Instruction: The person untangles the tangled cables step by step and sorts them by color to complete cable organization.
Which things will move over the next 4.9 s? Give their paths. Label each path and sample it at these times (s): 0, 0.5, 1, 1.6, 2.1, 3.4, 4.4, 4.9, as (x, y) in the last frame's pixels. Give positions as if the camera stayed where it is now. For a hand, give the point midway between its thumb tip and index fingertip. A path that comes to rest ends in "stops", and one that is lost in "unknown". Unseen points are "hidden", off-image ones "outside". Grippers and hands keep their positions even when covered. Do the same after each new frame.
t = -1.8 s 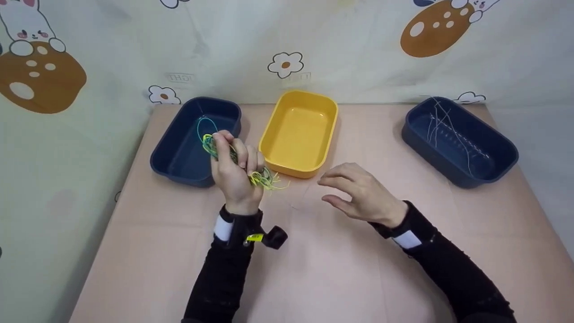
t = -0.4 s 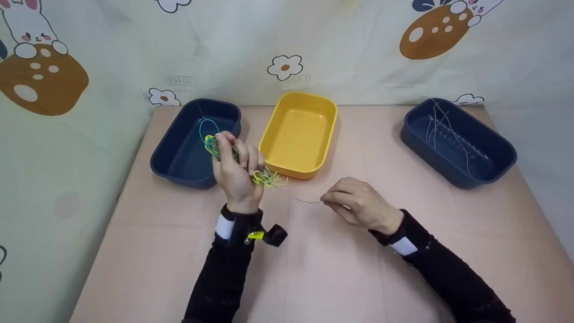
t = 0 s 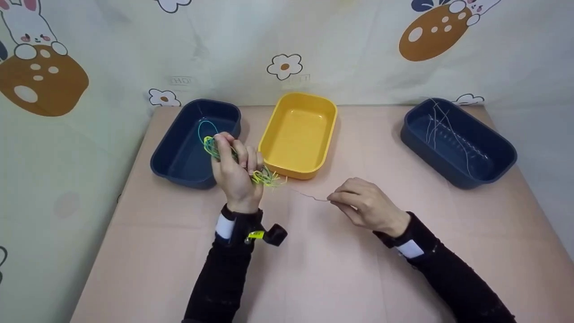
bundle of tangled green and yellow cables: (236, 161) (236, 158) (237, 157) (228, 157) (229, 157) (224, 154) (214, 152) (217, 150)
thin white cable: (300, 192) (303, 186) (304, 182) (304, 185) (309, 183) (318, 175) (361, 156) (369, 137)
left hand: (222, 141) (223, 138) (223, 137) (215, 136) (217, 135) (213, 132) (198, 132) (203, 129)
right hand: (326, 203) (336, 203) (345, 202) (349, 206) (360, 201) (378, 188) (412, 170) (427, 159)

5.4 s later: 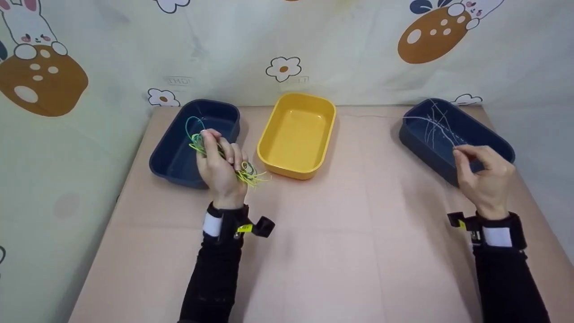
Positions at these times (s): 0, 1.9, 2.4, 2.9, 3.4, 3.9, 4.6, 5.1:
bundle of tangled green and yellow cables: (222, 157) (234, 158) (235, 159) (238, 158) (259, 161) (289, 162) (333, 176) (341, 178)
thin white cable: (404, 118) (445, 128) hidden hidden hidden hidden hidden hidden
left hand: (209, 137) (226, 139) (226, 139) (230, 139) (257, 141) (303, 150) (336, 164) (338, 169)
right hand: (455, 152) (474, 170) unknown

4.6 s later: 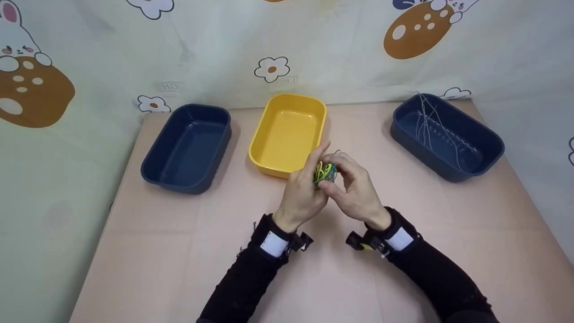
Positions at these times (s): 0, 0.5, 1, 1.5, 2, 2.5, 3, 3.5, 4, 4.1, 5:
bundle of tangled green and yellow cables: (324, 174) (333, 175) (336, 174) (349, 166) (359, 167) (367, 163) (364, 167) (364, 167) (383, 157) (387, 155) (392, 154)
thin green cable: hidden hidden hidden hidden (330, 187) (339, 188) (346, 188) (347, 190) (354, 181) (356, 180) (345, 167)
left hand: (327, 162) (329, 167) (333, 169) (335, 167) (320, 167) (334, 187) (341, 201) (340, 203) (335, 200) (334, 199) (307, 179)
right hand: (314, 173) (316, 175) (325, 166) (348, 156) (364, 148) (379, 142) (360, 149) (363, 149) (388, 137) (393, 135) (401, 133)

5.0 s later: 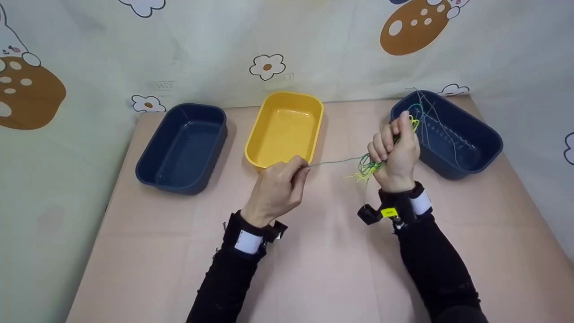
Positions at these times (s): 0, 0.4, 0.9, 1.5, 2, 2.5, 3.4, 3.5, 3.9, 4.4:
bundle of tangled green and yellow cables: (390, 146) (381, 149) (374, 155) (377, 156) (376, 149) (374, 153) (381, 143) stops
thin green cable: (343, 161) (332, 158) (324, 169) (320, 172) (318, 138) (316, 152) (292, 102) (289, 97) (264, 100) (268, 103)
left hand: (304, 173) (291, 161) (279, 154) (273, 154) (268, 146) (263, 146) (245, 136) (243, 136) (234, 134) (252, 128)
right hand: (399, 125) (387, 128) (377, 135) (381, 136) (373, 132) (369, 140) (377, 130) stops

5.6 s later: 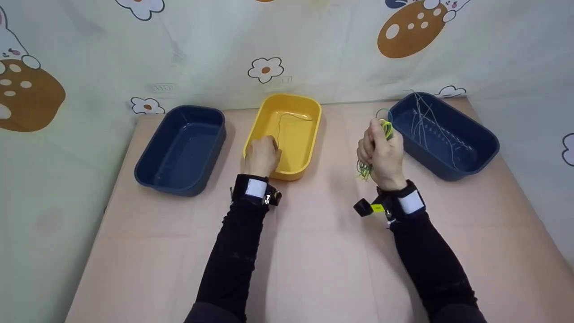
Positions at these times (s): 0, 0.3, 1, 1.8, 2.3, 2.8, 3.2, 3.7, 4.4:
bundle of tangled green and yellow cables: (375, 150) (375, 149) (376, 148) (376, 153) (369, 159) (367, 158) (366, 157) (370, 160) (386, 150)
left hand: (274, 153) (276, 156) (273, 147) (344, 187) (341, 191) (337, 189) (336, 190) (336, 191) (324, 186)
right hand: (372, 137) (372, 136) (373, 134) (377, 134) (367, 143) (362, 144) (364, 149) (374, 146) (389, 138)

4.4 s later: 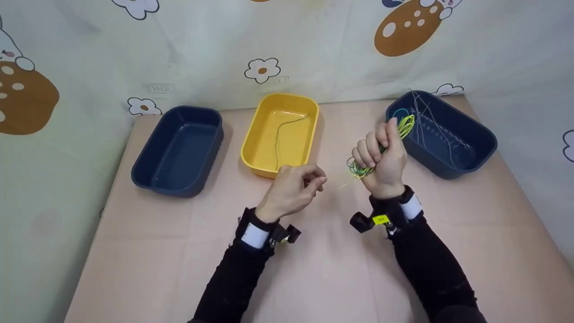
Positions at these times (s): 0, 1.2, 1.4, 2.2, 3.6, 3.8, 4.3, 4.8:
bundle of tangled green and yellow cables: (383, 149) (373, 154) (373, 147) (367, 158) (363, 160) (363, 160) (363, 163) (364, 167)
thin yellow cable: (350, 182) (327, 163) (324, 155) (315, 159) (307, 156) (306, 157) (304, 158) (301, 161)
left hand: (321, 185) (301, 167) (296, 160) (280, 153) (266, 145) (264, 145) (260, 146) (256, 148)
right hand: (386, 136) (374, 139) (373, 135) (366, 148) (363, 149) (363, 149) (364, 153) (364, 156)

